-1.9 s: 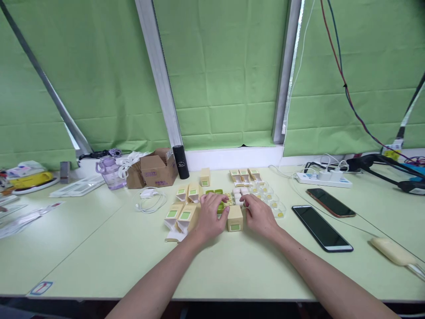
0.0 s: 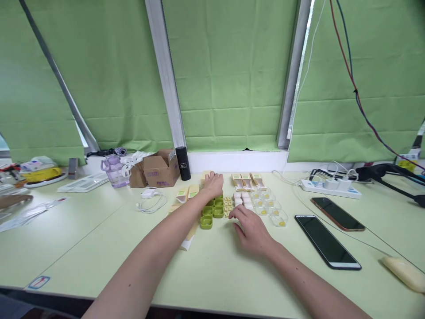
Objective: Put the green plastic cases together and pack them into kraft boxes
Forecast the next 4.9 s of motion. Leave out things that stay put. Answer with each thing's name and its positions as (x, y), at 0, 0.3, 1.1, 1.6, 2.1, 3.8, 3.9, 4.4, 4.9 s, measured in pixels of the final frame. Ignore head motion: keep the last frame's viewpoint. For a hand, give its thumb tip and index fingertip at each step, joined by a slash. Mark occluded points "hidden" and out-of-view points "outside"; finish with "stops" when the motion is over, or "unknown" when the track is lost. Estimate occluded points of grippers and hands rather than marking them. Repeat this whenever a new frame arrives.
green plastic case shell: (207, 222) (207, 222) (207, 222) (207, 222) (207, 222) (208, 223) (209, 223) (222, 223) (232, 217)
left hand: (219, 189)/(222, 182) (222, 195)/(222, 187) (228, 187)/(224, 179) (228, 184)/(222, 176) unknown
right hand: (239, 226)/(230, 221) (237, 227)/(228, 222) (235, 232)/(227, 231) (234, 234)/(227, 233) (235, 234)/(228, 234) (234, 235)/(226, 232) (234, 235)/(226, 232) (235, 232)/(229, 222) (236, 225)/(232, 204)

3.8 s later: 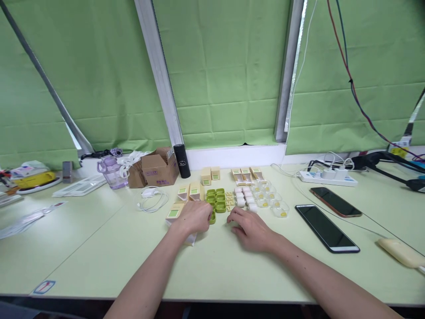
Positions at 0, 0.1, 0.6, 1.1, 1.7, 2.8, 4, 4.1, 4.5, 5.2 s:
green plastic case shell: (212, 218) (212, 218) (226, 217) (234, 211) (235, 205) stops
left hand: (203, 223)/(206, 224) (202, 224)/(206, 225) (217, 224)/(219, 225) (228, 218)/(230, 220) (227, 212)/(230, 197) (229, 207)/(232, 199) (231, 203)/(230, 206) (230, 203)/(230, 208) (229, 206)/(230, 211) (231, 208)/(230, 201)
right hand: (237, 228)/(229, 226) (237, 228)/(230, 226) (238, 225)/(232, 216) (239, 218)/(234, 198) (240, 213)/(240, 193) (240, 208)/(240, 196) (239, 210)/(237, 197) (238, 210)/(237, 197) (238, 208)/(237, 198) (240, 206)/(238, 199)

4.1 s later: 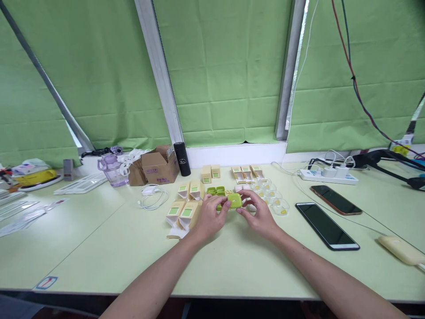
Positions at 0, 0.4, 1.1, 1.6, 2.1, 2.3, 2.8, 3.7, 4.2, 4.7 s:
green plastic case shell: (234, 200) (235, 200) (238, 200) (236, 204) (224, 195) (223, 196) (224, 196) (227, 198) (230, 200) (231, 201)
left hand: (230, 201)/(230, 206) (229, 203)/(230, 209) (231, 206)/(230, 198) (229, 209)/(239, 197) (225, 203)/(221, 189) (224, 204)/(220, 190) (226, 205)/(221, 191) (225, 205)/(224, 192) (229, 208)/(228, 194) (229, 209)/(229, 195)
right hand: (238, 207)/(237, 195) (238, 205)/(237, 195) (240, 204)/(238, 197) (237, 204)/(235, 198) (236, 213)/(229, 212) (234, 218)/(227, 215) (234, 217)/(227, 215) (241, 198)/(238, 198) (246, 191)/(245, 197) (243, 196)/(243, 194)

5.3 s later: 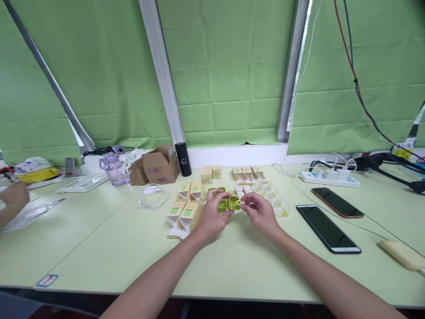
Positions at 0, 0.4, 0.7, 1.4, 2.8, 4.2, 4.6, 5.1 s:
small cream plastic ring: (240, 203) (238, 204) (238, 205) (237, 207) hidden (231, 205) stops
left hand: (231, 212)/(231, 197) (232, 212)/(233, 198) (232, 212)/(235, 199) (234, 215)/(237, 200) (234, 212)/(235, 196) (231, 203)/(231, 209) stops
right hand: (240, 204)/(241, 202) (243, 205)/(237, 203) (243, 205)/(237, 204) (243, 207)/(237, 209) (242, 210)/(235, 196) stops

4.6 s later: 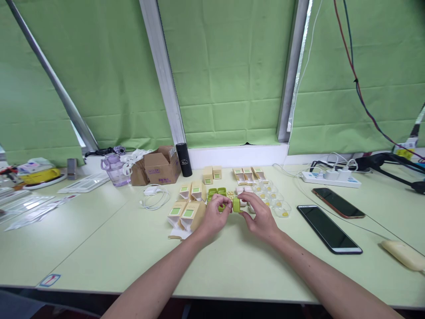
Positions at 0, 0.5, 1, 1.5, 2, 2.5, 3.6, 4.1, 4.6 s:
left hand: (232, 204)/(231, 209) (232, 203)/(231, 209) (231, 202)/(230, 208) (229, 201)/(228, 206) (227, 202)/(228, 196) (235, 210)/(235, 196) stops

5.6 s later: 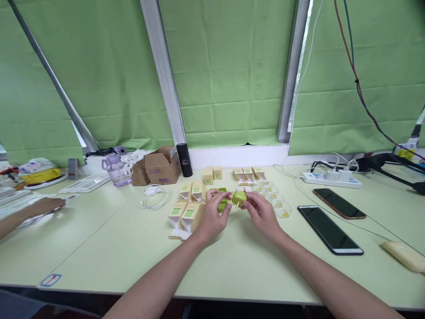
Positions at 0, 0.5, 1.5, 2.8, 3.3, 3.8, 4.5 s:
green plastic case shell: (239, 198) (237, 203) (228, 195) (227, 194) (230, 197) stops
small cream plastic ring: (234, 205) (230, 202) (223, 197) hidden hidden hidden hidden
white plastic insert: hidden hidden (254, 206) (245, 201) (244, 199) (246, 199) (247, 201)
left hand: (231, 204)/(233, 195) (234, 210)/(238, 196) (232, 201)/(227, 190) (228, 202)/(225, 188) (230, 204)/(228, 190) stops
right hand: (245, 201)/(240, 200) (241, 202)/(237, 203) (258, 201)/(252, 194) (245, 201)/(245, 199) (248, 198)/(245, 197) (246, 203)/(247, 196) (245, 206)/(243, 195)

